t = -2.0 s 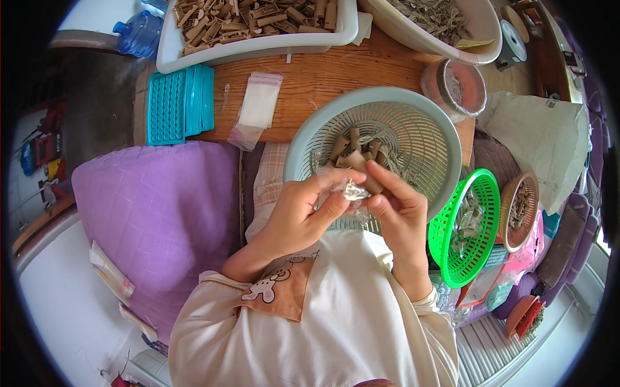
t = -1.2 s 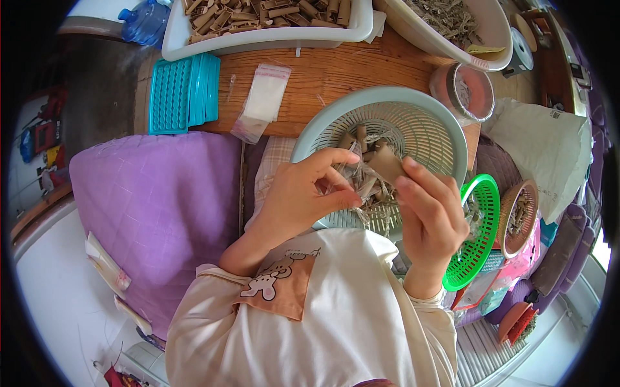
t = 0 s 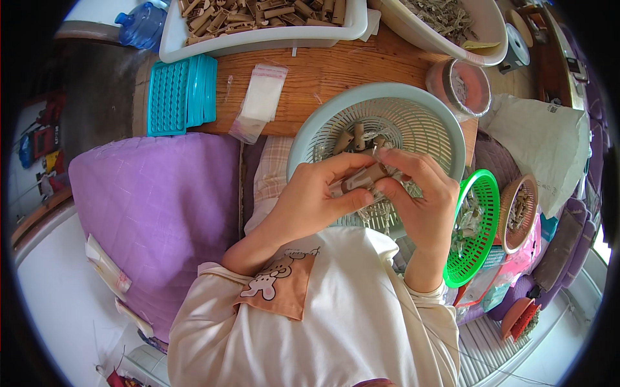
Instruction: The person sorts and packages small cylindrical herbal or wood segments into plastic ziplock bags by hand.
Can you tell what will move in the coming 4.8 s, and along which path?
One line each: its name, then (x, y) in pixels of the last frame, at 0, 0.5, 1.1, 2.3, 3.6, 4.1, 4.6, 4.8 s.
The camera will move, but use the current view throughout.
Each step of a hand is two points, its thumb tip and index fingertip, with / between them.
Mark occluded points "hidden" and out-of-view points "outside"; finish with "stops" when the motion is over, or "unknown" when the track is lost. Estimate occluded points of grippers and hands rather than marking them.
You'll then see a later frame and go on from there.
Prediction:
brown cylindrical tube with string: (364, 178) (371, 181) (368, 182) (362, 172) hidden (373, 191) (371, 200) (373, 215)
small clear plastic bag: (362, 181) (375, 180) (374, 181) (366, 167) (357, 198) (377, 182) (384, 197) (386, 212)
left hand: (372, 199)/(372, 163) (377, 202)/(379, 166) (375, 196)/(376, 161) (372, 184)/(361, 146) (357, 163)/(365, 155) (311, 113)/(320, 111) (373, 176)/(372, 168) (368, 182)/(370, 175)
right hand: (380, 183)/(386, 158) (393, 177)/(401, 168) (390, 178)/(399, 165) (381, 171)/(370, 157) (366, 171)/(362, 158) (397, 170)/(392, 157) (414, 186)/(399, 171) (433, 198)/(413, 184)

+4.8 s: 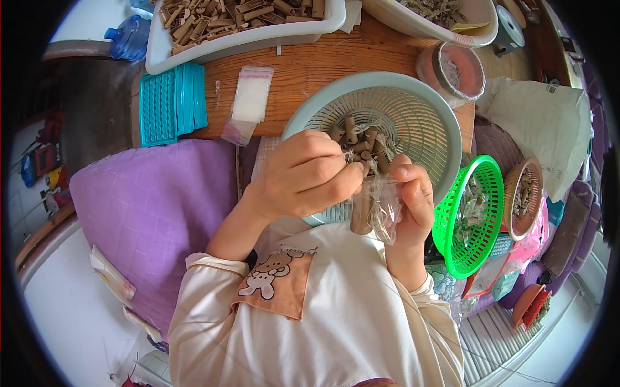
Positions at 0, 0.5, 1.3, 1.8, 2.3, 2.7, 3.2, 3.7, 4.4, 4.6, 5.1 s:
brown cylindrical tube with string: (362, 210) (360, 176) (373, 195) (435, 187) hidden hidden hidden hidden hidden hidden hidden
small clear plastic bag: (376, 206) (364, 178) (381, 192) (436, 185) hidden hidden hidden hidden hidden hidden hidden
small clear plastic bag: (238, 133) (238, 133) (238, 133) (238, 133) (238, 133) (241, 124) (226, 109) (255, 85) (245, 76) (254, 86) (245, 89)
left hand: (356, 176)/(357, 169) (349, 153)/(342, 153) (376, 156)/(368, 141) (345, 153)/(344, 147) (228, 126)/(220, 118) (241, 123)/(229, 121) (227, 113)/(228, 111) (260, 91)/(255, 71) (251, 89)/(238, 75) (247, 86)/(245, 81) (251, 99)/(242, 86)
right hand: (426, 189)/(403, 176) (432, 208)/(396, 139) (437, 179)/(395, 159) (456, 165)/(455, 185) (486, 213)/(490, 209) (459, 160)/(463, 148) (469, 173)/(470, 161) (469, 172)/(469, 162) (452, 159)/(451, 151) (379, 154)/(377, 144) (345, 161)/(349, 150)

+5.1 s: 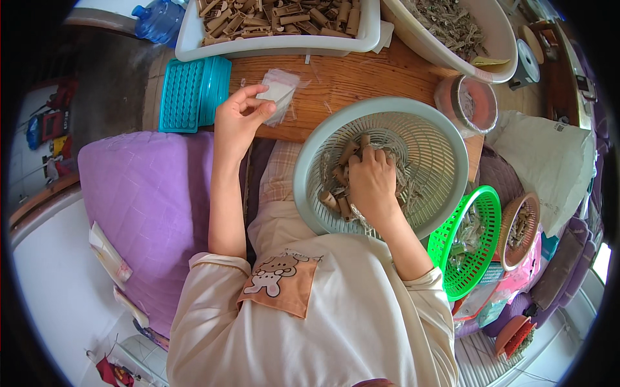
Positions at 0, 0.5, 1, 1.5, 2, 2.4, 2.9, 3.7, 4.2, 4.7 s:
brown cylindrical tube with string: hidden (480, 192) (441, 168) (423, 164) (396, 183) (375, 184) (444, 172) (413, 249) (440, 194) (399, 192)
small clear plastic bag: (274, 95) (329, 181) (406, 211) (393, 213) (344, 176) (367, 177) (367, 175) (383, 227) (386, 184) (375, 190)
left hand: (274, 104)/(266, 90) (303, 182)/(316, 151) (380, 221)/(389, 186) (368, 209)/(373, 195) (330, 163)/(332, 153) (348, 174)/(349, 166) (356, 182)/(347, 154) (372, 237)/(384, 223) (371, 193)/(373, 169) (380, 208)/(383, 170)
right hand: (354, 175)/(359, 165) (478, 199)/(466, 172) (462, 175)/(438, 152) (431, 169)/(418, 147) (390, 194)/(389, 168) (371, 188)/(370, 162) (441, 180)/(445, 147) (427, 275)/(403, 246) (430, 197)/(449, 184) (406, 205)/(408, 180)

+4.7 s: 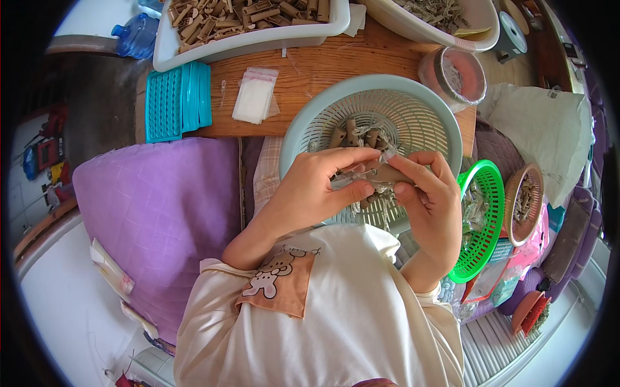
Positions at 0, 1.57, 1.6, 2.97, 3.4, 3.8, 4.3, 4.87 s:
brown cylindrical tube with string: (389, 173) (366, 194) (370, 196) hidden hidden hidden hidden hidden
small clear plastic bag: (360, 172) (364, 186) (368, 191) (494, 212) hidden hidden hidden hidden
left hand: (371, 192)/(371, 152) (338, 134)/(342, 127) (324, 117)/(326, 111) unknown
right hand: (398, 186)/(397, 159) (381, 177)/(376, 165) (385, 180)/(380, 167) (504, 226)/(501, 223) (503, 211)/(504, 207) (493, 195)/(495, 188) (492, 194)/(494, 187) (490, 189)/(492, 183)

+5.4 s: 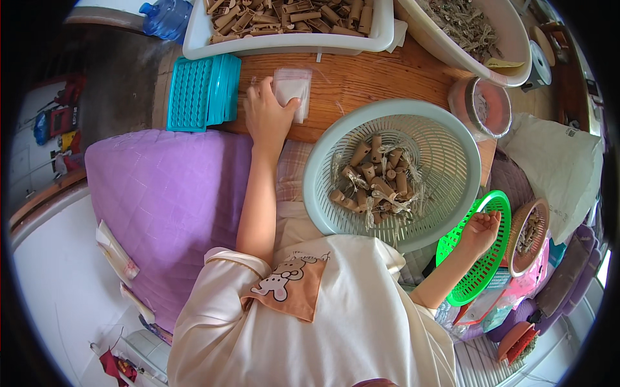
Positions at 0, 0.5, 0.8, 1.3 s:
stack of clear plastic bags: (293, 91) (294, 84) (294, 83) (290, 78)
left hand: (292, 97)/(272, 79) (303, 94)/(287, 85) (304, 96)/(285, 84) (297, 92)/(281, 80)

